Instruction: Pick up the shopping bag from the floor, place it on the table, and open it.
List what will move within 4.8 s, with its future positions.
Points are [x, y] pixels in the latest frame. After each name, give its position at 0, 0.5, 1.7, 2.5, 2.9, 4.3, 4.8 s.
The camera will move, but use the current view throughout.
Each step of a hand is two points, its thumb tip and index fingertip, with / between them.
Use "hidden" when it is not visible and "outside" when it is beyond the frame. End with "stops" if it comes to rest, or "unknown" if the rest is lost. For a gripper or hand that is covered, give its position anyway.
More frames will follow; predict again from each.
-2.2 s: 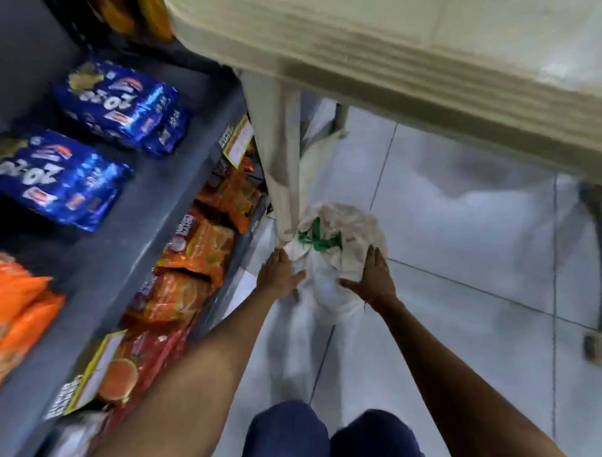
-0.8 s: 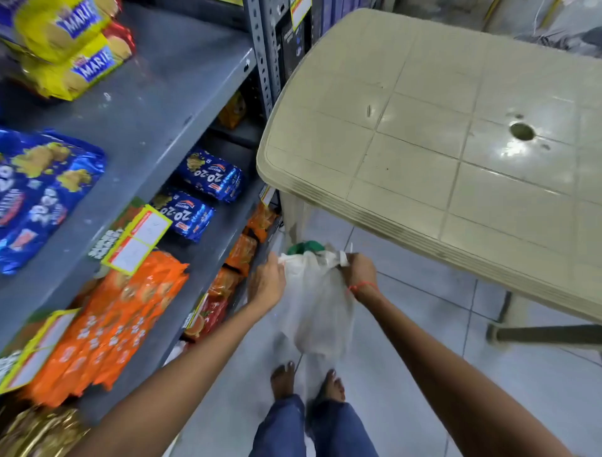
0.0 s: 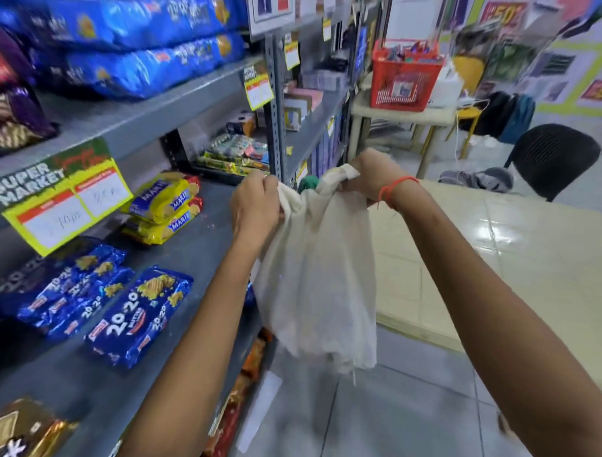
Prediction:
white cloth shopping bag: [318, 273] [340, 207] [330, 233] [331, 231] [330, 230] [329, 238] [329, 240]
left hand: [265, 176]/[268, 189] [314, 150]/[313, 161] [317, 209]/[320, 210] [315, 204]/[306, 199] [294, 205]/[296, 208] [312, 223]/[320, 206] [312, 207]/[322, 203]
right hand: [342, 183]/[354, 191] [363, 160]/[362, 162] [339, 209]/[333, 206] [347, 196]/[346, 185] [367, 178]/[366, 178] [342, 227]/[352, 223] [350, 210]/[355, 204]

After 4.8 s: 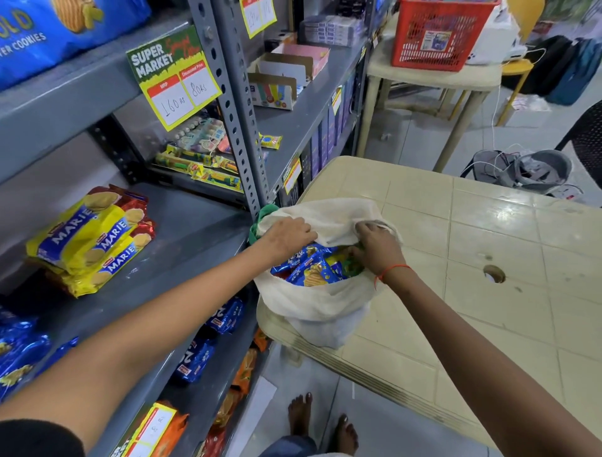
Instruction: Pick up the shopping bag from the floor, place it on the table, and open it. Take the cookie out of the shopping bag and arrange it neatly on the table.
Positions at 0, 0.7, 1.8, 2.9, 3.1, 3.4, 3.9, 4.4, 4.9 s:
white cloth shopping bag: [322, 278] [321, 276] [324, 266] [324, 266] [324, 266] [324, 266] [324, 266] [324, 266] [328, 273]
blue 20-20 cookie pack: [309, 267] [309, 267] [311, 269] [463, 274] [428, 290] [427, 262] [452, 320] stops
left hand: [298, 237]/[313, 230] [299, 265]/[307, 212] [312, 276]/[309, 261] [461, 268]/[448, 255] [430, 275]/[409, 264] [431, 240]/[408, 236] [437, 307]/[431, 308] [393, 251]/[386, 254] [283, 271]/[288, 222]
right hand: [350, 247]/[358, 236] [347, 247]/[369, 209] [321, 281]/[334, 266] [485, 260]/[478, 268] [439, 271]/[434, 280] [440, 236]/[438, 248] [468, 307]/[469, 307] [407, 237]/[397, 232] [355, 245]/[362, 207]

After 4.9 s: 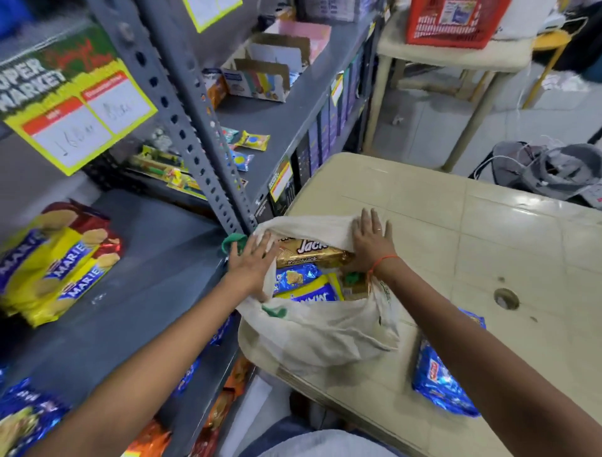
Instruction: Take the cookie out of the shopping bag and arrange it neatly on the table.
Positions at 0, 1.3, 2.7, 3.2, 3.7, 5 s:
white cloth shopping bag: [315, 297] [315, 283] stops
gold Krack Jack pack: [309, 251] [312, 242] [463, 251] [461, 255] stops
blue 20-20 cookie pack: [296, 278] [296, 278] [296, 278] [296, 278] [296, 278] [393, 246]
left hand: [263, 295]/[272, 239] [308, 261]/[316, 216] [454, 262]/[453, 253] [431, 254]/[434, 252] [323, 262]/[316, 252] [389, 249]/[392, 237]
right hand: [347, 266]/[357, 220] [347, 232]/[348, 247] [478, 269]/[476, 255] [461, 253]/[463, 241] [330, 265]/[330, 265] [417, 251]/[419, 246]

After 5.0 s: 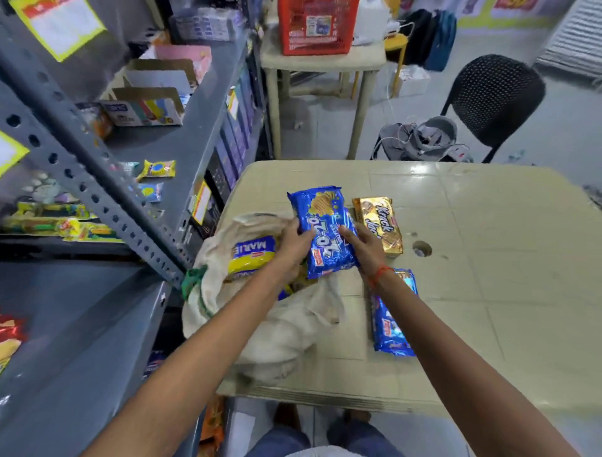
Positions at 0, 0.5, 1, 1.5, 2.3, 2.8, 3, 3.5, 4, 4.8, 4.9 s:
blue 20-20 cookie pack: [323, 231] [419, 231] [441, 229] stops
yellow Marie biscuit pack: [285, 292] [285, 292] [285, 292] [285, 292] [269, 300] [269, 275] [286, 231] [424, 260] [467, 305] stops
left hand: [321, 235]/[319, 224] [420, 249]/[406, 224] [445, 245]/[433, 230] [411, 230]/[413, 227] [270, 317]/[253, 297] [271, 279]/[250, 267] [293, 237]/[271, 229] [426, 250]/[389, 247] [491, 327]/[462, 296] [344, 259]/[349, 264] [315, 255]/[317, 262]
right hand: [344, 229]/[343, 225] [439, 231]/[435, 229] [461, 241]/[456, 231] [425, 229]/[419, 225] [277, 315]/[280, 290] [273, 270]/[283, 241] [298, 234]/[310, 218] [430, 242]/[426, 251] [472, 297]/[472, 295] [368, 248]/[366, 251] [341, 246]/[339, 249]

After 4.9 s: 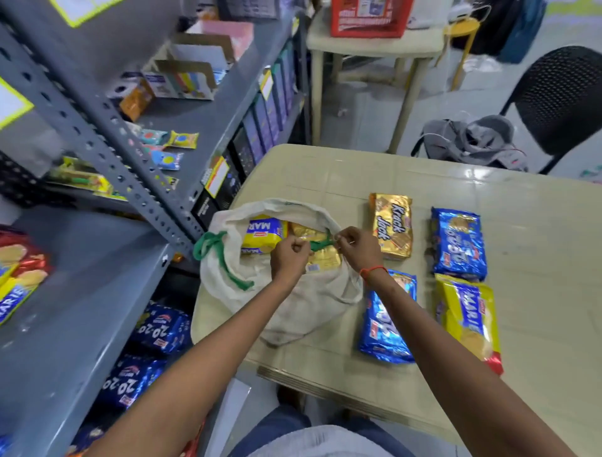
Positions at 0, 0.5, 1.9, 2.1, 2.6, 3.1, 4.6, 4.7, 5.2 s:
yellow Marie biscuit pack: [263, 235] [258, 234] [298, 238] [338, 230] [474, 241] [531, 250] [528, 255] stops
gold Krack Jack pack: [318, 250] [318, 250] [318, 250] [318, 250] [318, 250] [318, 250] [283, 239] [280, 237] [299, 263]
left hand: [309, 243]/[310, 250] [252, 240]/[240, 217] [292, 236]/[299, 220] [338, 225]/[338, 212] [476, 223]/[455, 222] [529, 271]/[524, 248] [302, 228]/[284, 238] [297, 226]/[293, 239] [300, 236]/[295, 259]
right hand: [338, 238]/[336, 241] [263, 235]/[276, 234] [307, 233]/[319, 213] [361, 207]/[372, 205] [485, 243]/[494, 238] [545, 253]/[542, 249] [301, 237]/[297, 238] [302, 235]/[298, 234] [304, 251]/[305, 264]

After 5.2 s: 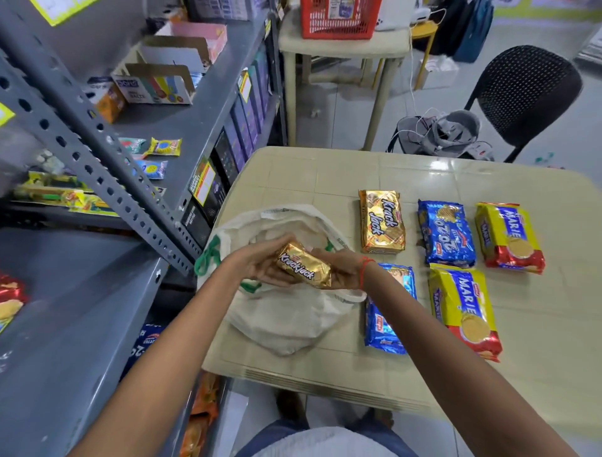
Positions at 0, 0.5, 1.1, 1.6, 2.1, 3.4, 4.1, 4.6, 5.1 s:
blue 20-20 cookie pack: [389, 311] [389, 311] [389, 311] [389, 311] [389, 311] [389, 311] [389, 311] [389, 311] [404, 304]
yellow Marie biscuit pack: [465, 309] [465, 309] [465, 309] [465, 309] [466, 308] [527, 223] stops
gold Krack Jack pack: [304, 266] [397, 280] [552, 324] [545, 323] [549, 322] [536, 323] [423, 234] [388, 210] [387, 212]
left hand: [304, 238]/[298, 262] [406, 287]/[392, 304] [540, 343]/[530, 336] [538, 334]/[528, 325] [464, 300]/[444, 293] [521, 312]/[507, 315] [408, 230]/[400, 227] [372, 223]/[364, 224] [398, 284]/[396, 281]
right hand: [307, 253]/[309, 266] [401, 271]/[398, 275] [548, 325]/[552, 317] [541, 320]/[560, 308] [477, 303]/[481, 306] [545, 306]/[548, 315] [429, 234]/[430, 224] [404, 225]/[408, 220] [417, 283]/[422, 284]

